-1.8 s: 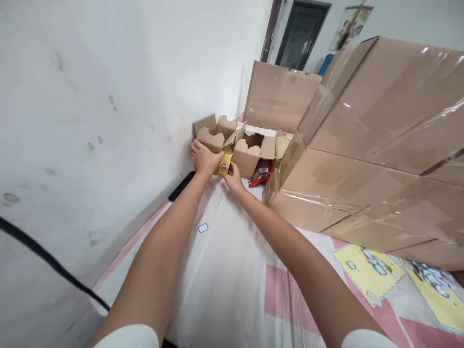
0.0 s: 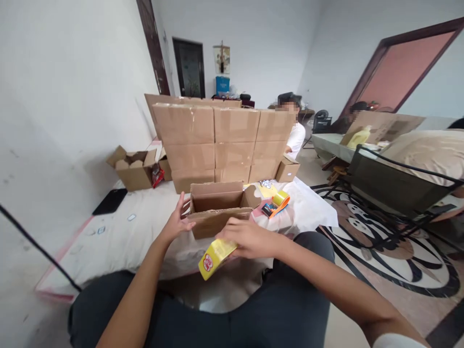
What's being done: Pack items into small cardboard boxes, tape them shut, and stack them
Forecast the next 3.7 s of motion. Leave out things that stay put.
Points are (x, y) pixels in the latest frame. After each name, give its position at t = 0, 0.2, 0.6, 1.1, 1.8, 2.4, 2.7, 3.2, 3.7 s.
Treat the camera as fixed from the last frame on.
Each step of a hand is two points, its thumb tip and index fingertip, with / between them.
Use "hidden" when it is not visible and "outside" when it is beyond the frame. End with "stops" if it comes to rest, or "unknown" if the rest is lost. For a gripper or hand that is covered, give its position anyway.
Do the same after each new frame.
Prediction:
small cardboard box: (219, 210) (218, 202) (215, 211) (217, 216) (217, 205) (224, 203) (228, 208) stops
yellow product carton: (217, 255) (247, 220) (220, 206) (215, 215) (221, 204) (224, 201) (225, 200) hidden hidden
left hand: (198, 221)/(183, 191) (201, 227)/(193, 195) (203, 225)/(186, 207) (201, 241)/(183, 224) (200, 226)/(182, 213) (199, 214)/(187, 198) (198, 218)/(207, 214) (225, 222)/(223, 205) (225, 219)/(228, 203)
right hand: (228, 258)/(216, 243) (254, 229)/(256, 200) (227, 209)/(216, 202) (229, 210)/(219, 207) (233, 194)/(227, 190) (250, 203)/(245, 186) (248, 197)/(246, 182) (262, 192)/(258, 188) unknown

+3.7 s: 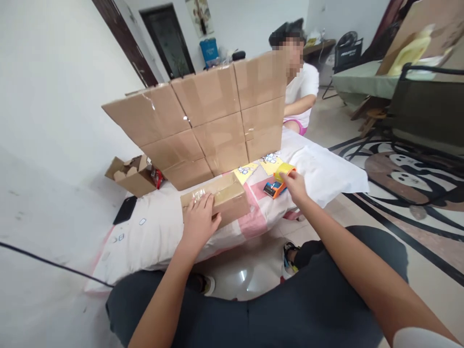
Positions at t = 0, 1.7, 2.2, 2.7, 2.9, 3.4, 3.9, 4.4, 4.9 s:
orange and blue tape dispenser: hidden (286, 177) (279, 183) (274, 192) (268, 198) (273, 185) (277, 178) (275, 175) (275, 175)
strip of clear tape: hidden hidden hidden hidden hidden (265, 218) (260, 215) (249, 215) (270, 168)
left hand: (217, 212)/(218, 194) (275, 216)/(279, 230) (272, 211)/(272, 229) (269, 219)/(269, 235) (265, 223)/(268, 235) (264, 225)/(266, 240) (262, 221)/(262, 226) (251, 215)/(250, 219) (231, 206)/(225, 204)

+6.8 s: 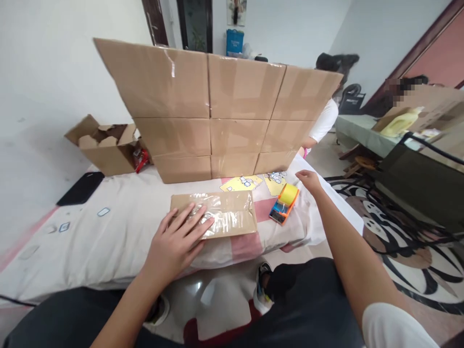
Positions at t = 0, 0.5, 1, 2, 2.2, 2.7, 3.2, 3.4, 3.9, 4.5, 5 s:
small cardboard box: (215, 215) (212, 207) (206, 208) (211, 216) (212, 222) (206, 221) (211, 218) (210, 217) (210, 216) (208, 218) (207, 220)
small white sticker: hidden (282, 169) (280, 190) (254, 215) (251, 220) (241, 234) (230, 251) (230, 249) (229, 250) (228, 251) hidden
left hand: (203, 236)/(213, 221) (203, 229)/(213, 208) (193, 230)/(201, 209) (199, 238)/(208, 218) (199, 243)/(206, 221) (215, 251)/(212, 230) (223, 248)/(212, 233) (220, 245)/(211, 231) (220, 245)/(210, 233) (220, 246)/(208, 234) (220, 248)/(208, 240)
right hand: (296, 175)/(295, 177) (283, 170)/(283, 170) (278, 191)/(281, 191) (252, 224)/(252, 210) (252, 233)/(245, 204) (230, 259)/(227, 217) (226, 258)/(226, 219) (228, 259)/(225, 219) (228, 252)/(226, 221) (227, 254)/(226, 223) (225, 257)/(228, 220)

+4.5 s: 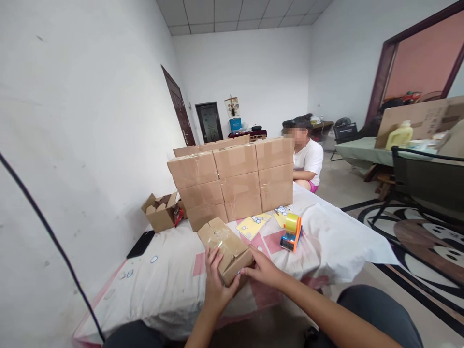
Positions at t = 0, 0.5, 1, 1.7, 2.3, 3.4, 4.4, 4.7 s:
small cardboard box: (225, 249) (224, 250) (272, 209) (318, 205) (306, 186) stops
small cardboard box: (161, 212) (161, 212) (161, 212) (161, 212) (161, 212) (160, 203) (225, 232) (217, 236)
red snack packet: (179, 216) (179, 216) (179, 216) (179, 216) (179, 216) (177, 210) (234, 255) (227, 276)
left hand: (235, 269)/(223, 255) (235, 271)/(223, 258) (295, 236)/(287, 222) (328, 216)/(324, 202) (312, 192)/(312, 188) (170, 213)/(146, 215) (210, 254)/(199, 225) (203, 249)/(199, 222)
right hand: (240, 271)/(237, 247) (239, 275)/(238, 245) (301, 236)/(302, 213) (333, 216)/(344, 210) (324, 212)/(329, 213) (171, 213)/(172, 213) (235, 257)/(238, 242) (221, 277)/(231, 256)

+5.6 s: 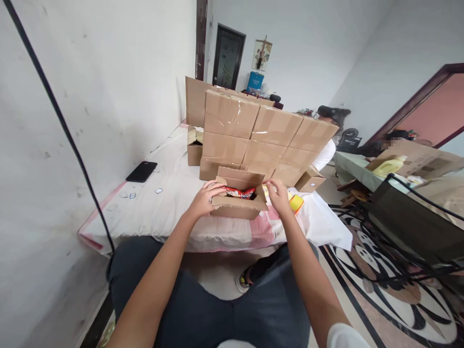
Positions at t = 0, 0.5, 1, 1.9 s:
left hand: (222, 204)/(227, 191) (220, 203)/(226, 193) (223, 201)/(225, 194) (216, 193)/(216, 178)
right hand: (264, 184)/(259, 187) (252, 197)/(254, 202) (255, 193)/(254, 189) (260, 176)/(263, 161)

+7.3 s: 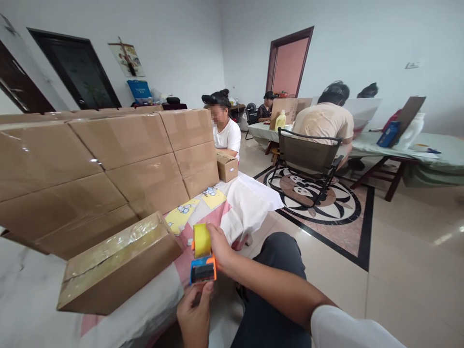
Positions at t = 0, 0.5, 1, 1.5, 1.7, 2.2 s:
orange and blue tape dispenser: (203, 253) (221, 228) (218, 218) (202, 210) stops
strip of clear tape: hidden (212, 274) (170, 280) (154, 279) (149, 251) (58, 272)
left hand: (210, 281)/(210, 290) (209, 280)/(213, 292) (174, 289)/(167, 271) (157, 293)/(149, 277) (133, 301)/(134, 295) outside
right hand: (206, 220)/(203, 228) (220, 202)/(217, 210) (228, 198)/(227, 206) (155, 279)/(158, 282) (147, 244)/(154, 248) (53, 271)/(75, 260)

